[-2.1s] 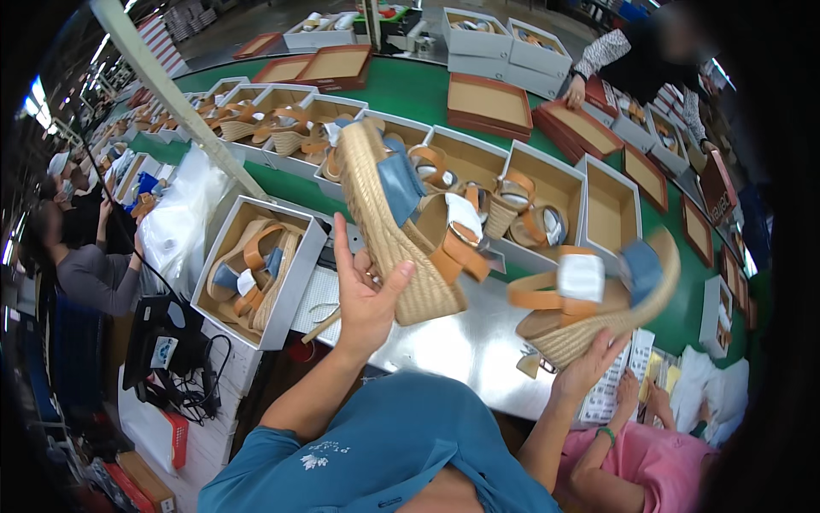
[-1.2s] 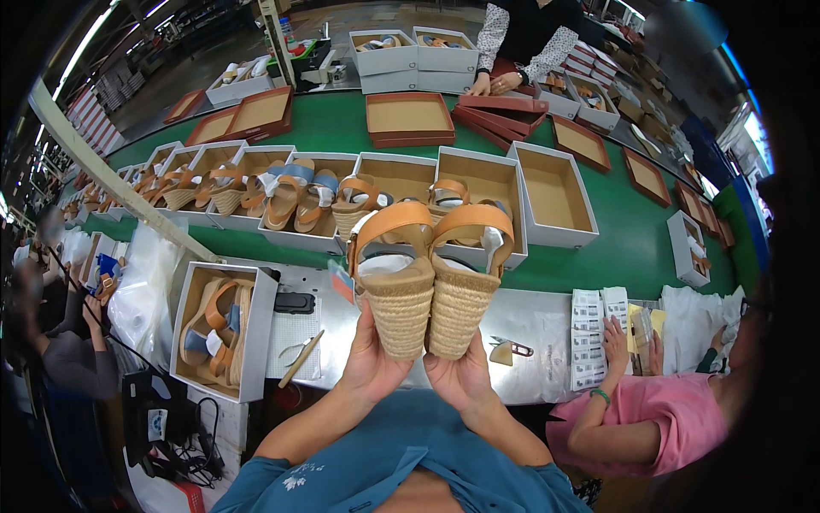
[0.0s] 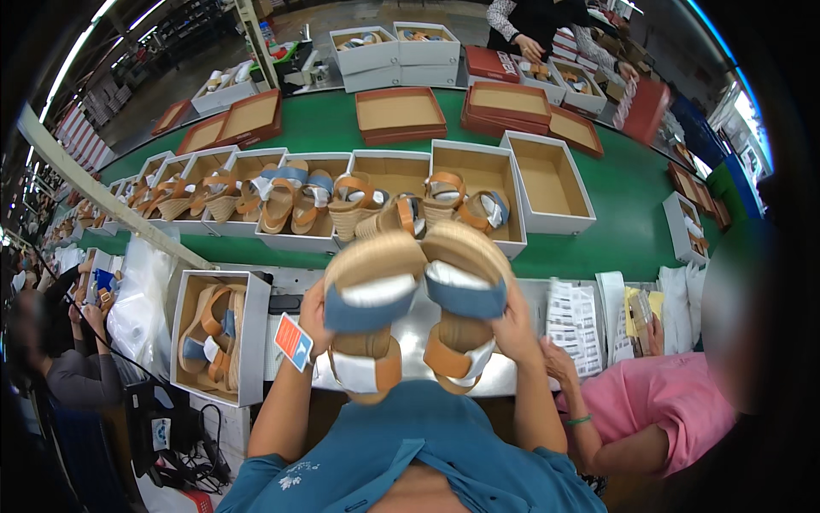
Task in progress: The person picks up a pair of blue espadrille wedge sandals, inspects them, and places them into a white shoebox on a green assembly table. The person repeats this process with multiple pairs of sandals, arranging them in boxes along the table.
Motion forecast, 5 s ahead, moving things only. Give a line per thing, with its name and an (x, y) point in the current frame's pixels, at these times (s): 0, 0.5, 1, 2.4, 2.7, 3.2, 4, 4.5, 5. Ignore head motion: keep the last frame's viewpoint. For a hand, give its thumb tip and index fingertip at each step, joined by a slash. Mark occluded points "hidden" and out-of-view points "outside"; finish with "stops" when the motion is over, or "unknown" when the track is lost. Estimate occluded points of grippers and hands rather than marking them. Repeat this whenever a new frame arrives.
blue and tan wedge sandal with hang tag: (369, 308) (353, 322) (389, 285) (378, 332) (378, 338) (379, 355) (379, 363) (352, 313) (344, 314)
blue and tan wedge sandal: (464, 301) (421, 310) (421, 310) (421, 310) (421, 310) (421, 310) (421, 310) (421, 310) (385, 325)
tan triangular rubber cleaning block: hidden hidden (494, 337) (432, 349) (433, 348) (452, 328) (435, 359) (402, 368) (440, 299)
left hand: (353, 298)/(354, 273) (316, 322)/(341, 320) (393, 306)/(360, 277) (382, 358)/(359, 300) (382, 362)/(361, 306) (394, 380)/(377, 333) (395, 388)/(382, 343) (354, 358)/(311, 333) (405, 369)/(377, 317)
right hand: (475, 307)/(485, 265) (480, 338)/(488, 330) (489, 342)/(512, 330) (399, 354)/(417, 332) (403, 349)/(421, 321) (423, 335)/(434, 307) (413, 362)/(421, 335) (397, 375)/(409, 369) (435, 296)/(425, 294)

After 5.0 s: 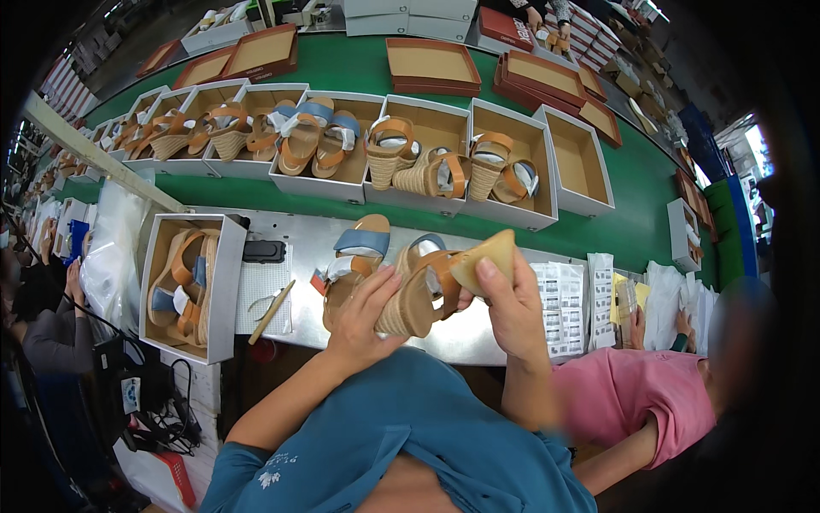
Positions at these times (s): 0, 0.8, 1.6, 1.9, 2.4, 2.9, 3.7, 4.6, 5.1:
blue and tan wedge sandal with hang tag: (355, 263) (355, 263) (355, 263) (355, 263) (355, 263) (355, 263) (335, 271) (584, 115) (521, 156)
blue and tan wedge sandal: (420, 285) (425, 307) (405, 326) (398, 306) (389, 325) (391, 280) (385, 272) (620, 170) (605, 170)
tan triangular rubber cleaning block: (487, 263) (480, 310) (459, 294) (470, 331) (445, 291) (468, 290) (438, 299) stops
left hand: (415, 334)/(395, 273) (421, 347)/(418, 276) (416, 353)/(420, 291) (402, 341)/(391, 272) (405, 356)/(409, 294) (378, 343)/(373, 319) (302, 288)/(327, 292) (319, 315)/(323, 315) (322, 321)/(316, 324)
right hand: (481, 259)/(464, 254) (453, 303)/(473, 277) (440, 286)/(454, 260) (452, 332)/(469, 306) (421, 290)/(439, 263) (460, 292)/(479, 279) (347, 292)/(365, 302) (621, 164)/(623, 165) (546, 138)/(556, 151)

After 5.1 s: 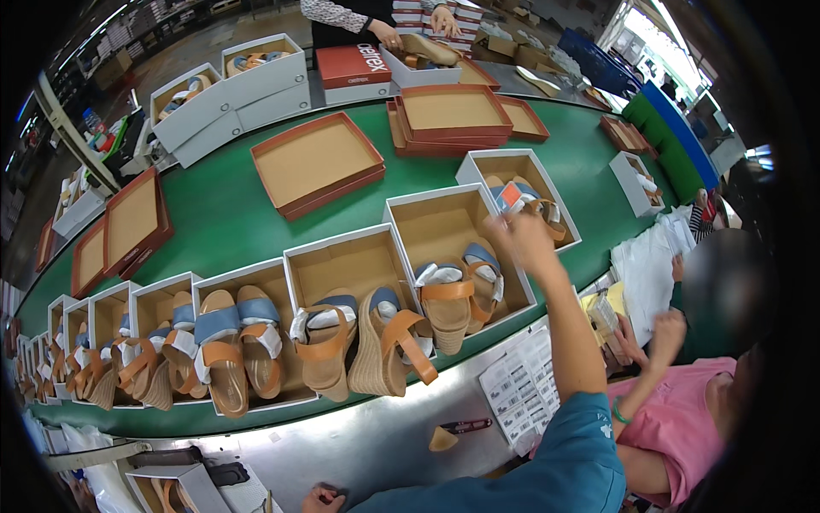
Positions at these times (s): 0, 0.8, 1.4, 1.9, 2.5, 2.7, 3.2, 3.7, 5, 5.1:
blue and tan wedge sandal with hang tag: (445, 305) (497, 283) outside (314, 476) (291, 484) (279, 511) outside outside outside outside
blue and tan wedge sandal: (482, 285) (536, 252) (374, 496) outside (342, 479) (343, 502) outside outside stops
thread snips: (468, 426) (468, 426) (468, 426) (468, 426) (468, 426) (468, 426) hidden hidden outside outside
left hand: (343, 496)/(339, 500) (331, 484)/(328, 477) outside/(333, 497) (321, 512)/(319, 490) (291, 492)/(298, 476) outside/(295, 491) outside outside outside outside
right hand: (490, 222)/(502, 225) (517, 242)/(496, 238) outside/(360, 490) outside/(356, 510) (362, 473)/(364, 451) (385, 472)/(362, 461) (407, 507)/(366, 494) (381, 501)/(360, 476) outside outside

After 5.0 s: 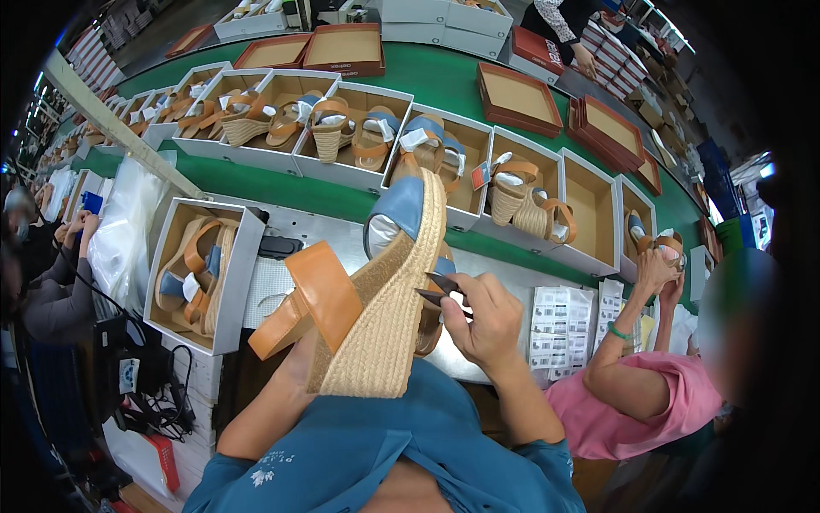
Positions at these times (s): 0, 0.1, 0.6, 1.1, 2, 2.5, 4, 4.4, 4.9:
blue and tan wedge sandal with hang tag: (375, 289) (375, 297) (376, 293) (370, 287) (338, 242) (384, 208) (351, 256) (337, 278) (361, 288)
blue and tan wedge sandal: (433, 321) (433, 321) (433, 321) (433, 321) (433, 321) (433, 321) (433, 321) (433, 321) (421, 276)
thread snips: (446, 294) (442, 294) (439, 288) (432, 278) (461, 310) stops
left hand: (339, 295)/(382, 280) (339, 301)/(385, 291) (336, 294)/(383, 291) (331, 292)/(379, 284) (302, 267)/(356, 255) (322, 275)/(280, 221) (276, 260)/(285, 240) (321, 294)/(340, 290) (323, 294)/(331, 289)
right hand: (446, 302)/(455, 280) (432, 300)/(451, 279) (432, 301)/(454, 281) (429, 294)/(448, 272) (338, 375)/(344, 294) (429, 250)/(443, 209) (415, 263)/(408, 240) (434, 315)/(442, 292) (429, 297)/(425, 289)

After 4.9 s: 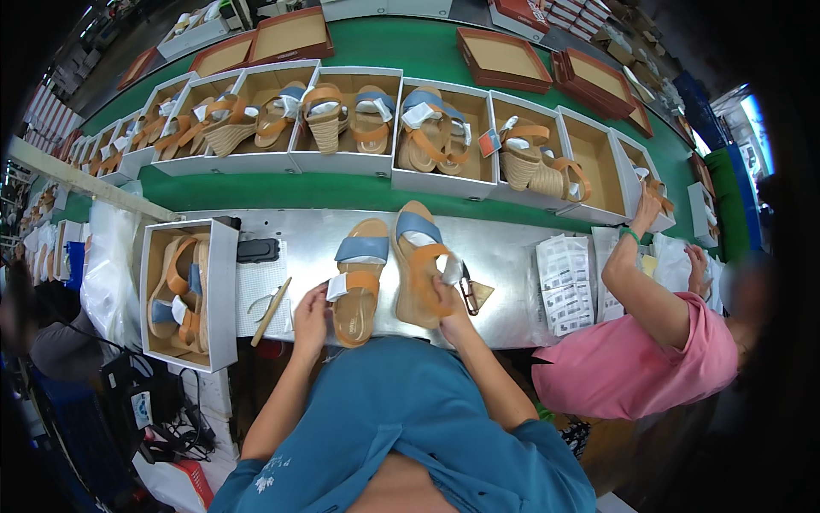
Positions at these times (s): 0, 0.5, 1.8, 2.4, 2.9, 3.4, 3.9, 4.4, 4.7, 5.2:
blue and tan wedge sandal with hang tag: (359, 282) (322, 277) stops
blue and tan wedge sandal: (422, 265) (466, 254) (400, 278) (266, 240) (378, 311) (367, 304) (360, 296) (379, 294) (397, 286) (364, 292)
left hand: (321, 294)/(328, 288) (463, 349)/(477, 271) (310, 227)/(323, 187) (274, 260)/(333, 229) (402, 296)/(375, 243) (381, 284)/(372, 235) (363, 294)/(353, 239) (331, 297)/(324, 270) (280, 331)/(277, 330) (283, 318)/(275, 314)
right hand: (432, 279)/(427, 271) (496, 269)/(451, 244) (448, 284)/(408, 258) (387, 345)/(379, 274) (446, 265)/(394, 249) (434, 269)/(381, 258) (433, 269)/(378, 258) (426, 253)/(364, 247) (425, 247)/(372, 243) (391, 250)/(351, 266)

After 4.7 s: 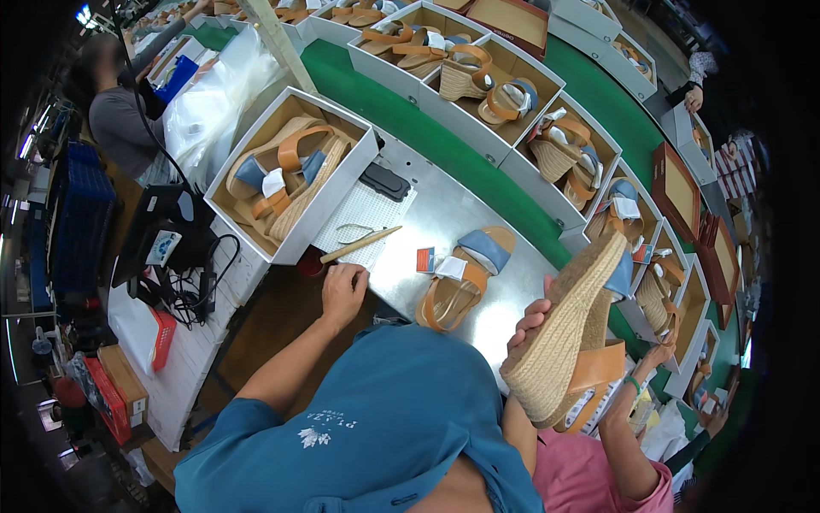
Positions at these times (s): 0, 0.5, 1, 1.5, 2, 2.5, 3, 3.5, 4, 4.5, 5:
blue and tan wedge sandal with hang tag: (464, 278) (464, 278) (464, 278) (464, 278) (464, 278) (464, 278) (469, 265) (433, 254) (449, 266) stops
blue and tan wedge sandal: (570, 333) (557, 327) (559, 326) (560, 329) (554, 337) (539, 325) (520, 283) (536, 275) stops
open white shoebox: (692, 308) (692, 308) (692, 308) (692, 308) (692, 308) (692, 308) (692, 308) (692, 308) (687, 339) (739, 285) (494, 73)
left hand: (367, 273)/(363, 270) (374, 263)/(369, 254) (371, 260)/(367, 256) (369, 257)/(364, 254) (534, 307)/(541, 299) (527, 299)/(536, 284) (466, 252)/(467, 232) (408, 243)/(420, 262) (433, 247)/(436, 264) (521, 195)/(521, 169) (432, 185)/(441, 158)
right hand: (570, 304)/(543, 274) (546, 287)/(539, 289) (543, 291)/(532, 289) (559, 317)/(524, 278) (546, 330)/(515, 304) (547, 312)/(511, 284) (540, 292)/(533, 276) (659, 298)/(659, 298) (667, 363)/(660, 369) (703, 334)/(700, 335) (527, 267)/(549, 242)

